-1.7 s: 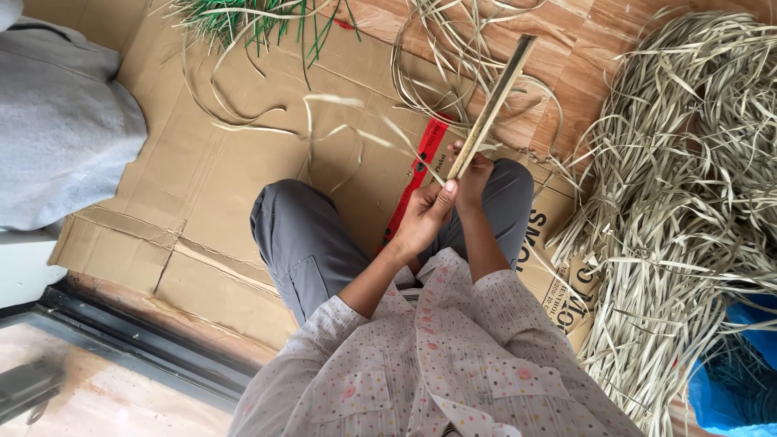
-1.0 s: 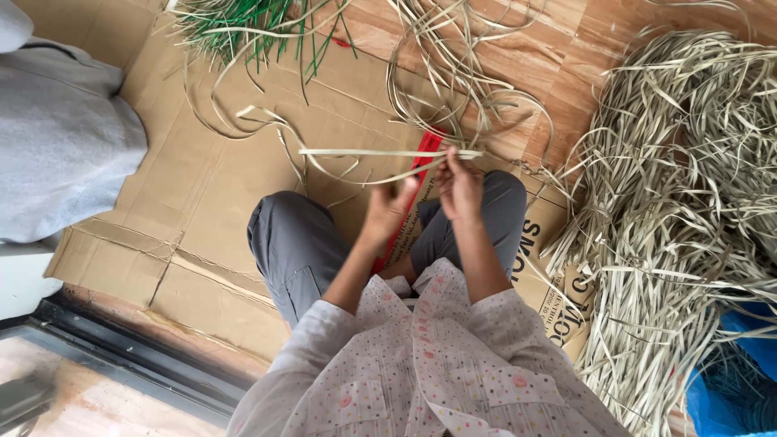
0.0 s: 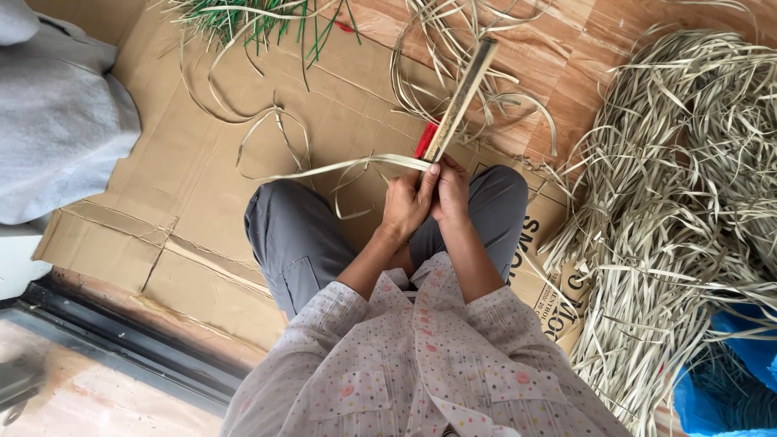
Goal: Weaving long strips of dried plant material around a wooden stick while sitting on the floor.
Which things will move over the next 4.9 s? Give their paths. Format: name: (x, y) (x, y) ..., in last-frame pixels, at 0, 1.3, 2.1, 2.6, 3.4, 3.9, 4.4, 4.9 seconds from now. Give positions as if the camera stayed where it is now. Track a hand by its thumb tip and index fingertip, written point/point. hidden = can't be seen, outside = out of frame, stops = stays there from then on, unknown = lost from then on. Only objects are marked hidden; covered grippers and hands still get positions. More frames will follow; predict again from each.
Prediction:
flat bamboo stick: (447, 127) (445, 124) (426, 176) (437, 130) (408, 131) (415, 148) (423, 141) (413, 129)
bunch of long pale dried plant strips: (376, 159) (451, 165) (367, 127) (373, 146) (394, 151) (391, 155) (384, 173) (400, 148)
left hand: (439, 168)/(428, 192) (424, 176)/(433, 212) (428, 187)/(423, 201) (439, 159)/(441, 186) (397, 151)/(406, 186) (422, 166)/(419, 189) (416, 159)/(416, 196) (401, 148)/(411, 181)
right hand: (435, 155)/(431, 154) (515, 96)/(502, 108) (474, 145)/(471, 148) (446, 157)/(442, 162) (493, 148)/(485, 163) (500, 153)/(484, 168) (446, 154)/(438, 174) (509, 148)/(498, 163)

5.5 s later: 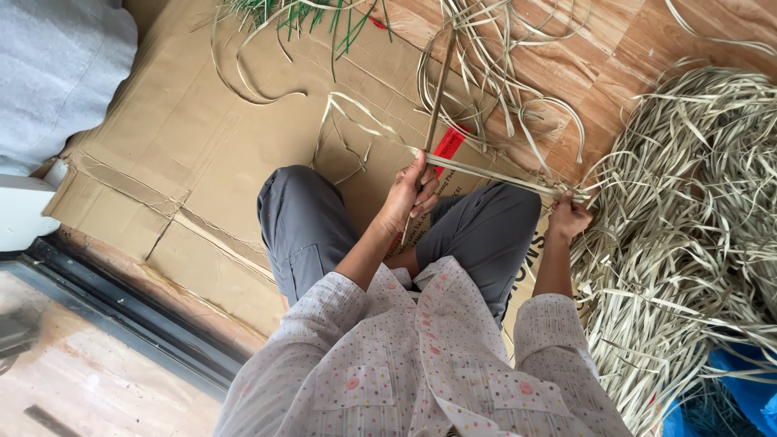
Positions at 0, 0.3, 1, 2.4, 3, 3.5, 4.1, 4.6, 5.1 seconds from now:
flat bamboo stick: (430, 136) (426, 135) (397, 167) (399, 118) (464, 127) (486, 148) (440, 139) (439, 132) (464, 140)
bunch of long pale dried plant strips: (443, 163) (449, 167) (445, 151) (468, 169) (468, 175) (477, 162) (459, 155) (458, 166) (471, 166)
left hand: (417, 150)/(419, 183) (413, 147)/(415, 179) (405, 172)/(402, 193) (388, 132)/(391, 168) (454, 165)/(441, 186) (465, 183)/(450, 208) (453, 170)/(429, 180) (441, 160)/(432, 179) (452, 173)/(440, 199)
right hand: (573, 189)/(560, 198) (580, 198)/(566, 204) (563, 199)/(545, 190) (611, 198)/(587, 204) (455, 168)/(453, 164) (461, 147)/(454, 155) (467, 143)/(457, 158) (446, 158)/(440, 168) (450, 156)/(443, 167)

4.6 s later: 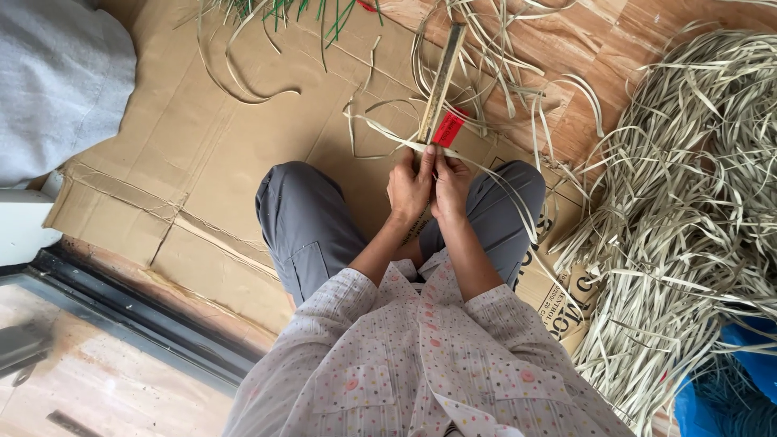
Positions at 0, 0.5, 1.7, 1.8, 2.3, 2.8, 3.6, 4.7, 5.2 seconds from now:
flat bamboo stick: (430, 119) (456, 126) (374, 117) (400, 135) (430, 128) (438, 125) (507, 150) (443, 129) (443, 112)
bunch of long pale dried plant strips: (452, 153) (466, 151) (470, 129) (452, 139) (455, 162) (452, 156) (483, 143) (471, 170) (501, 149)
left hand: (433, 148)/(426, 167) (446, 161)/(436, 188) (409, 161)/(400, 174) (426, 168)/(402, 170) (423, 153)/(425, 173) (432, 154)/(432, 179) (472, 191)/(457, 222) (441, 163)/(435, 193) (426, 154)/(427, 192)
right hand: (439, 145)/(434, 156) (444, 142)/(437, 155) (489, 124)/(477, 136) (473, 127)/(462, 142) (434, 147)/(430, 155) (442, 148)/(436, 159) (473, 133)/(468, 135) (446, 149)/(438, 171) (486, 134)/(473, 151)

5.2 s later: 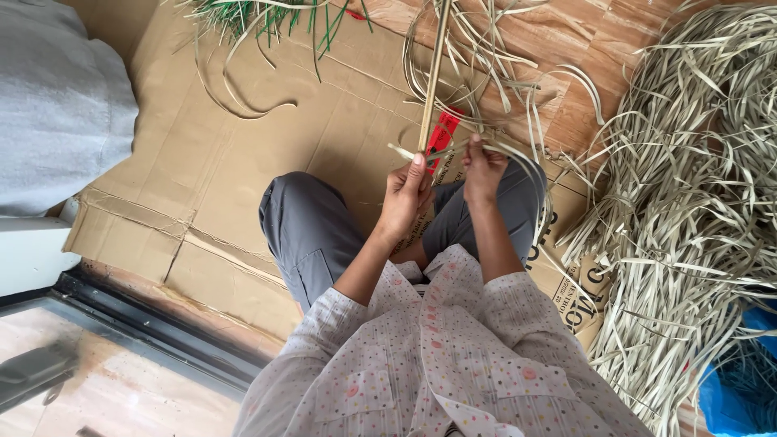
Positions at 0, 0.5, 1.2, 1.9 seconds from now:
flat bamboo stick: (429, 112) (394, 111) (380, 131) (408, 197)
bunch of long pale dried plant strips: (492, 143) (500, 143) (491, 121) (496, 124)
left hand: (415, 154)/(419, 192) (379, 139)/(390, 181) (368, 169)/(369, 156) (406, 200)/(405, 216)
right hand: (477, 130)/(466, 148) (562, 128)/(548, 139) (605, 162)/(591, 161) (553, 123)/(535, 140)

